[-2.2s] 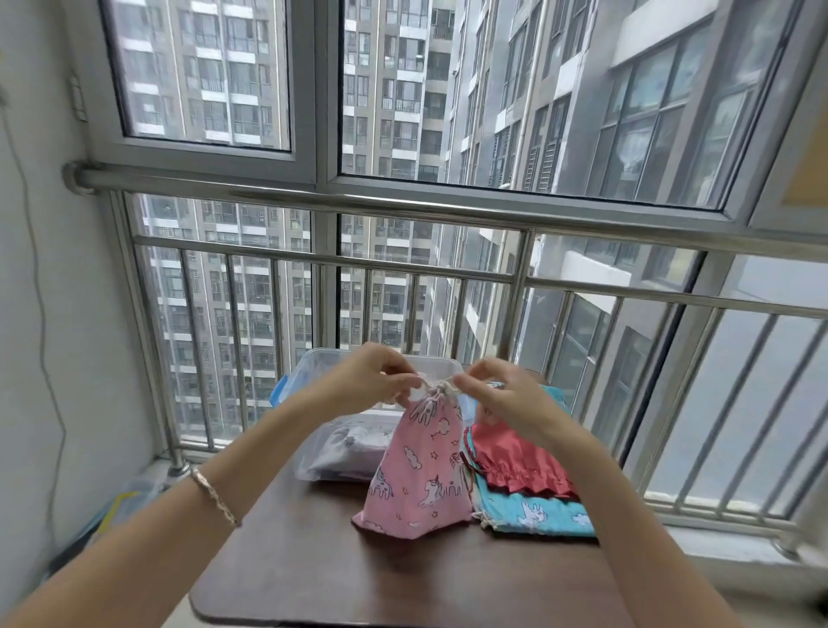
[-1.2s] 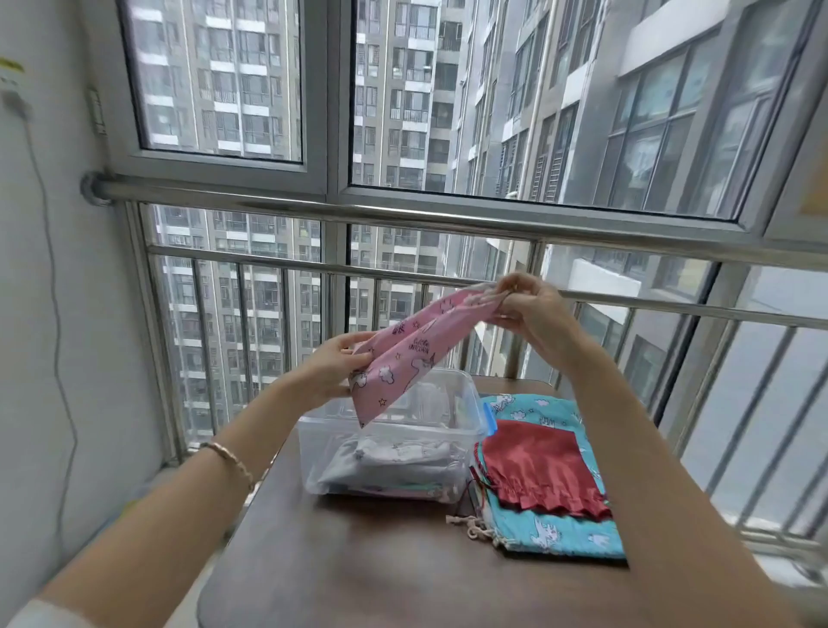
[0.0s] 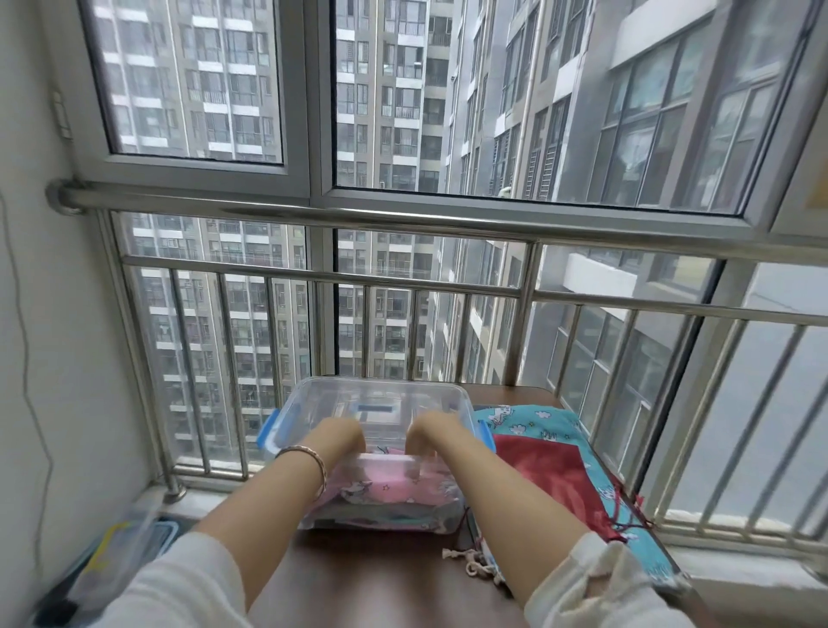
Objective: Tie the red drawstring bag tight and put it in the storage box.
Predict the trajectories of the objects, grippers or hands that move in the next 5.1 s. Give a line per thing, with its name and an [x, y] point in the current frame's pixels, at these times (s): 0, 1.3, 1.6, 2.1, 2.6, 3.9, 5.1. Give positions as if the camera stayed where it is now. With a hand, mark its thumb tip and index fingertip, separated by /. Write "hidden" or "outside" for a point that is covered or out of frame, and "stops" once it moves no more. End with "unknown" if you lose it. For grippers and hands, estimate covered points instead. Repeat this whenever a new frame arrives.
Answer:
red satin drawstring bag: [554, 479] [607, 497] [640, 524] [453, 576] [419, 578] [442, 575] [436, 601]
left hand: [357, 441]/[349, 432] [521, 492]/[526, 473] [548, 456]/[538, 464] [413, 467]/[399, 471] [341, 491]/[342, 501] [308, 410]/[290, 428] [369, 469]/[340, 485]
right hand: [411, 455]/[420, 445] [617, 463]/[602, 469] [636, 438]/[625, 447] [527, 472]/[556, 513] [531, 456]/[549, 485] [600, 472]/[617, 494] [535, 520]/[589, 529]

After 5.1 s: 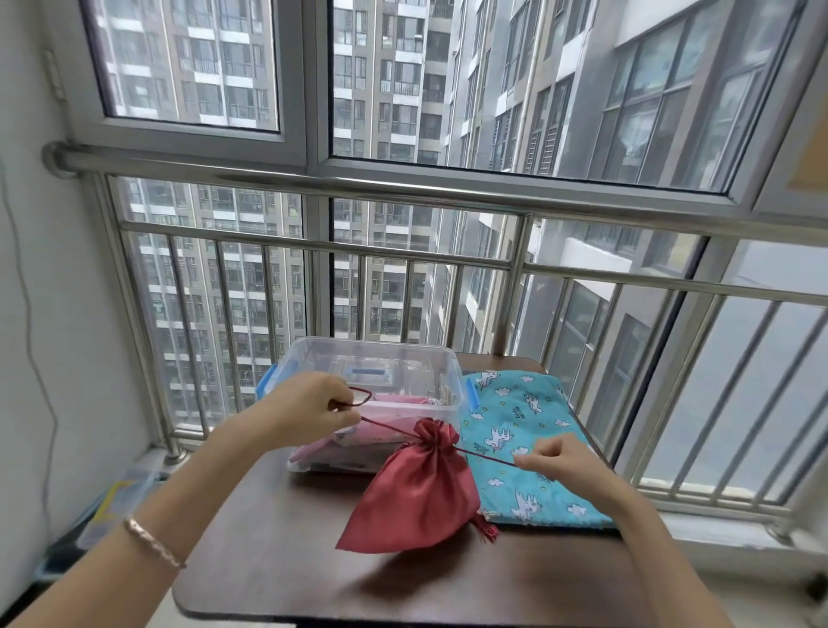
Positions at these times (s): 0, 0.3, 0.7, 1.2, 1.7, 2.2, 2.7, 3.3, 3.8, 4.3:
red satin drawstring bag: [417, 496] [414, 492] [416, 522] [440, 544] [423, 520] [419, 525] [419, 531] [413, 532] [416, 525] [421, 514]
left hand: [361, 413]/[335, 424] [377, 400]/[357, 417] [383, 404]/[418, 401] [418, 435]/[424, 402] [408, 409]/[410, 373] [445, 400]/[446, 376] [452, 409]/[446, 368] [452, 434]/[440, 446] [455, 436]/[452, 452] [439, 420]/[439, 438]
right hand: [513, 462]/[560, 469] [522, 440]/[531, 472] [522, 433]/[486, 417] [532, 412]/[475, 434] [520, 442]/[492, 481] [466, 443]/[447, 444] [438, 421]/[423, 443] [445, 409]/[421, 435] [446, 404]/[447, 419] [470, 438]/[436, 423]

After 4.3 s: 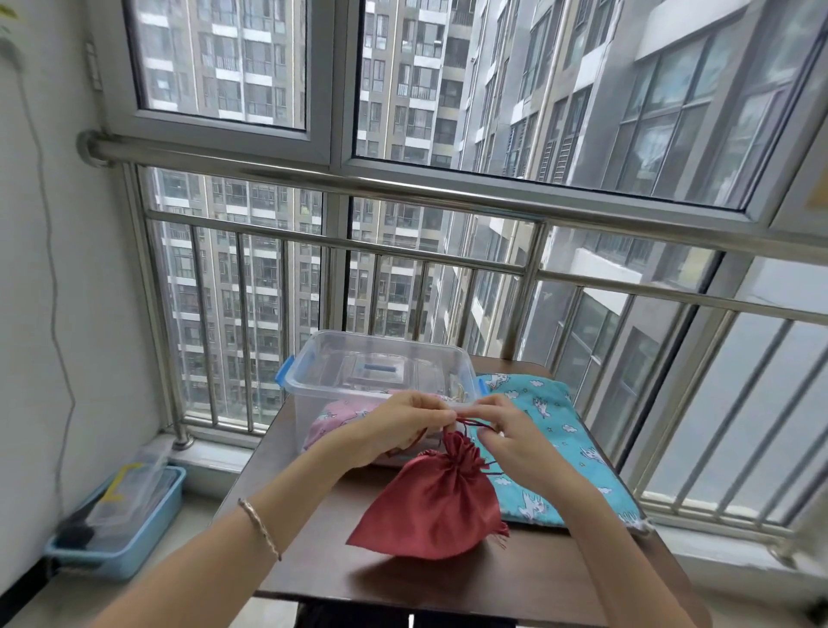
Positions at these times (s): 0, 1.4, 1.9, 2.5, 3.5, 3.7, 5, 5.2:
red satin drawstring bag: [433, 505] [408, 519] [404, 524] [429, 526] [426, 529] [432, 520] [453, 544] [456, 546]
left hand: [454, 415]/[454, 432] [416, 431]/[420, 455] [372, 420]/[362, 448] [349, 415]/[363, 441] [419, 413]/[429, 411] [385, 417]/[403, 426] [467, 388]/[480, 393] [453, 400]/[470, 401]
right hand: [482, 435]/[450, 418] [501, 433]/[502, 447] [528, 438]/[526, 464] [537, 443]/[524, 460] [449, 453]/[441, 460] [476, 444]/[464, 440] [453, 448]/[425, 469] [459, 432]/[437, 434]

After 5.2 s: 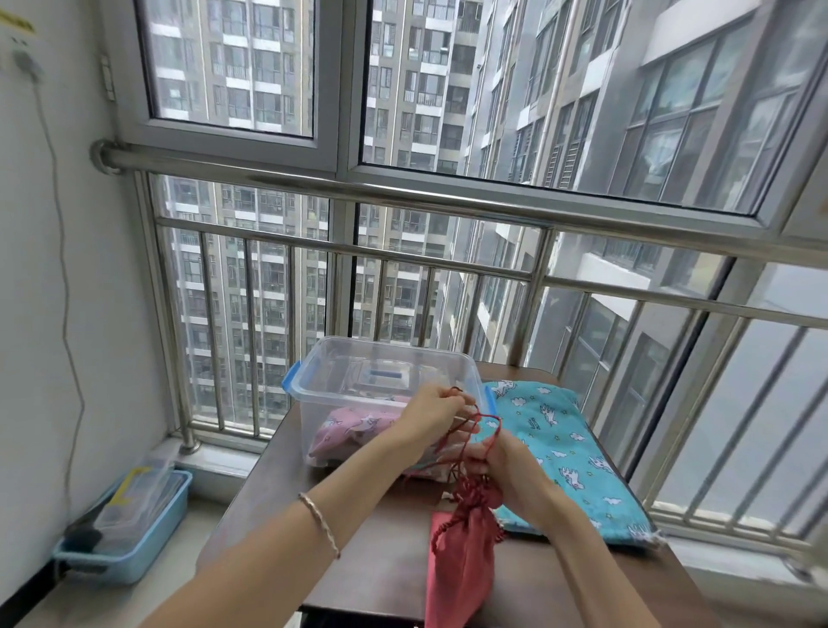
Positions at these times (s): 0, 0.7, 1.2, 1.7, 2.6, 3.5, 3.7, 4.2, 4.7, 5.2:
red satin drawstring bag: [462, 557] [464, 559] [460, 566] [455, 562] [443, 568] [440, 550] [442, 543] [439, 543] [445, 538] [445, 550]
left hand: [459, 408]/[476, 408] [459, 405]/[457, 462] [441, 445]/[451, 476] [434, 476]/[435, 484] [436, 443]/[445, 445] [454, 457]/[434, 482] [446, 449]/[444, 467] [451, 446]/[447, 466] [430, 450]/[429, 459] [416, 451]/[412, 457]
right hand: [465, 441]/[442, 442] [458, 439]/[446, 461] [465, 435]/[452, 456] [447, 459]/[430, 457] [448, 476]/[441, 474] [454, 472]/[437, 477] [455, 471]/[444, 463] [449, 465]/[450, 461] [475, 466]/[478, 481] [486, 478]/[487, 495]

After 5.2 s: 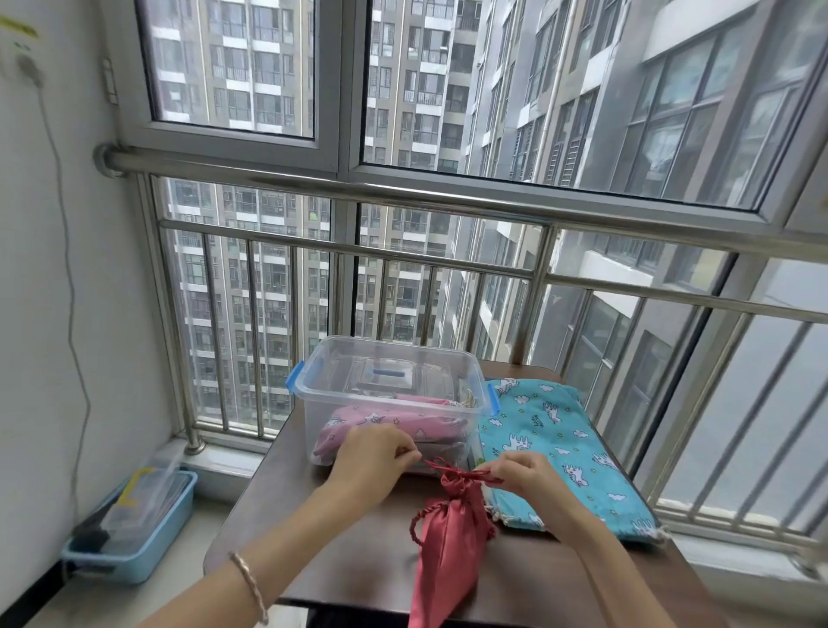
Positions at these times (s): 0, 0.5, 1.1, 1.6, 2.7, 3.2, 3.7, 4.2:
red satin drawstring bag: [450, 546] [447, 555] [418, 521] [415, 527] [418, 536] [419, 541] stops
left hand: [420, 448]/[416, 455] [438, 441]/[443, 451] [450, 424]/[457, 427] [448, 426]/[455, 419] [442, 465]/[442, 451] [440, 452]/[434, 465] [442, 469]/[435, 477] [437, 452]/[441, 466]
right hand: [490, 475]/[491, 492] [445, 466]/[459, 492] [453, 467]/[454, 463] [443, 474]/[437, 464] [441, 478]/[448, 470] [448, 461]/[433, 436] [439, 463]/[429, 460] [443, 471]/[433, 467]

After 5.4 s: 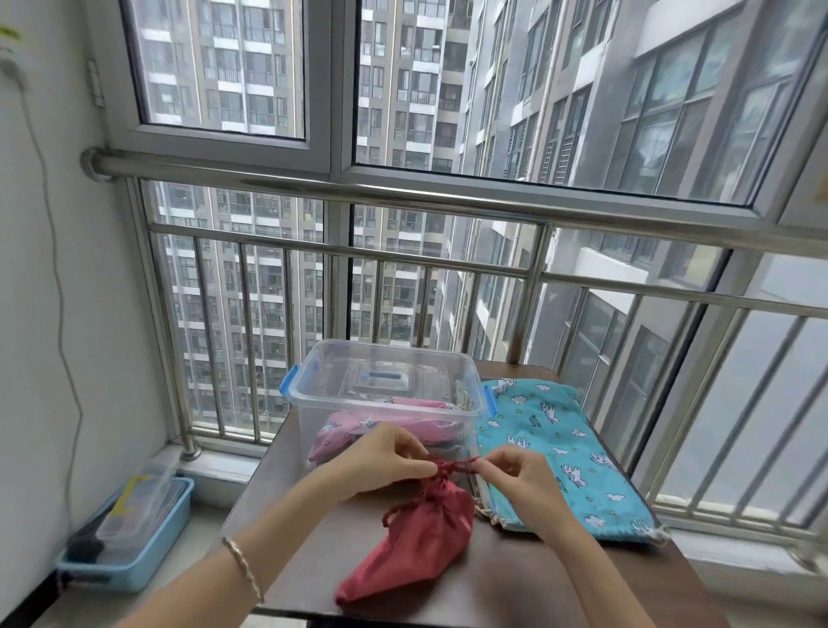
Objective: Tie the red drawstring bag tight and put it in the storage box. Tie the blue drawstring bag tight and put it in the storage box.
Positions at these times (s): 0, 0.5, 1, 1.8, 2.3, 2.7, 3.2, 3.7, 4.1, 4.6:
red satin drawstring bag: [418, 541] [427, 539] [423, 316] [400, 398] [396, 394] [404, 401] stops
blue unicorn drawstring bag: [559, 454] [559, 454] [559, 454] [559, 454] [559, 454] [559, 454] [559, 454] [559, 454] [606, 448] [610, 384]
left hand: [440, 467]/[435, 466] [450, 470]/[438, 481] [396, 304]/[409, 332] [367, 412]/[390, 404] [374, 397]/[382, 400] [397, 415]/[390, 406] [400, 384]/[408, 388] [544, 441]/[542, 438] [521, 497]/[510, 495] [552, 404]/[539, 404]
right hand: [475, 467]/[476, 476] [436, 497]/[434, 475] [473, 296]/[478, 288] [422, 409]/[425, 404] [434, 385]/[421, 390] [401, 402]/[418, 404] [413, 347]/[424, 376] [556, 416]/[563, 438] [579, 546]/[578, 493] [576, 398]/[569, 401]

